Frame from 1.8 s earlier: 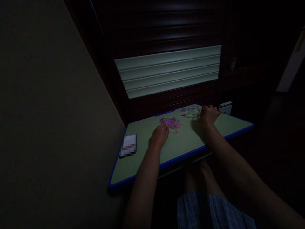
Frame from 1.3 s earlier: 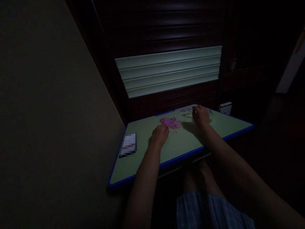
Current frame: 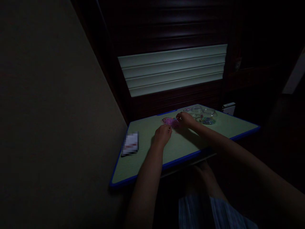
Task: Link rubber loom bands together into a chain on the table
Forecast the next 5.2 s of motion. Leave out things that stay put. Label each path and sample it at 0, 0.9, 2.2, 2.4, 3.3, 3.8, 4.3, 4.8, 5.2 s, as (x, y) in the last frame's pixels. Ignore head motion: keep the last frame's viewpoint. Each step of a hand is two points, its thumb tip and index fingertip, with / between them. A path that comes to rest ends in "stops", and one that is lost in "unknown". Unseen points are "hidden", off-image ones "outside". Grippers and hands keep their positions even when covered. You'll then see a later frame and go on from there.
right hand: (178, 119)/(176, 118) (176, 123)/(176, 121) (173, 120)/(174, 121) (173, 121)/(174, 121) (173, 122)/(173, 122) (172, 126)/(172, 126) (172, 127)/(172, 127) (173, 122)/(173, 123) (172, 122)/(173, 123)

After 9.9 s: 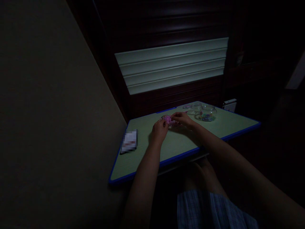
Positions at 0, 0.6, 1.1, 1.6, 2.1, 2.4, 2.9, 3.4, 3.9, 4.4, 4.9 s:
small rubber loom band: (171, 119) (170, 121) (171, 121) (189, 110) (205, 106) hidden hidden hidden hidden hidden hidden
right hand: (171, 117)/(171, 119) (170, 121)/(170, 122) (172, 123)/(171, 123) (189, 108)/(187, 108) (205, 103)/(205, 102) (208, 104)/(207, 104) (209, 104)/(208, 103) (199, 103)/(197, 101) (179, 115)/(177, 115) (174, 126)/(175, 126) (176, 126)/(176, 125)

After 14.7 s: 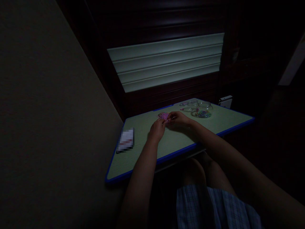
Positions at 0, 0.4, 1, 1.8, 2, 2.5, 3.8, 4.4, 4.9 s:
small rubber loom band: (167, 120) (167, 120) (167, 119) (167, 121) (167, 121) (168, 120) (167, 120) (168, 121) (181, 110)
right hand: (169, 124)/(169, 120) (169, 124)/(169, 119) (168, 118)/(169, 121) (168, 122)/(168, 123) (168, 123)/(168, 124) (169, 120)/(169, 121) (167, 121)/(167, 120) (169, 122)/(168, 122) (183, 109)/(181, 110)

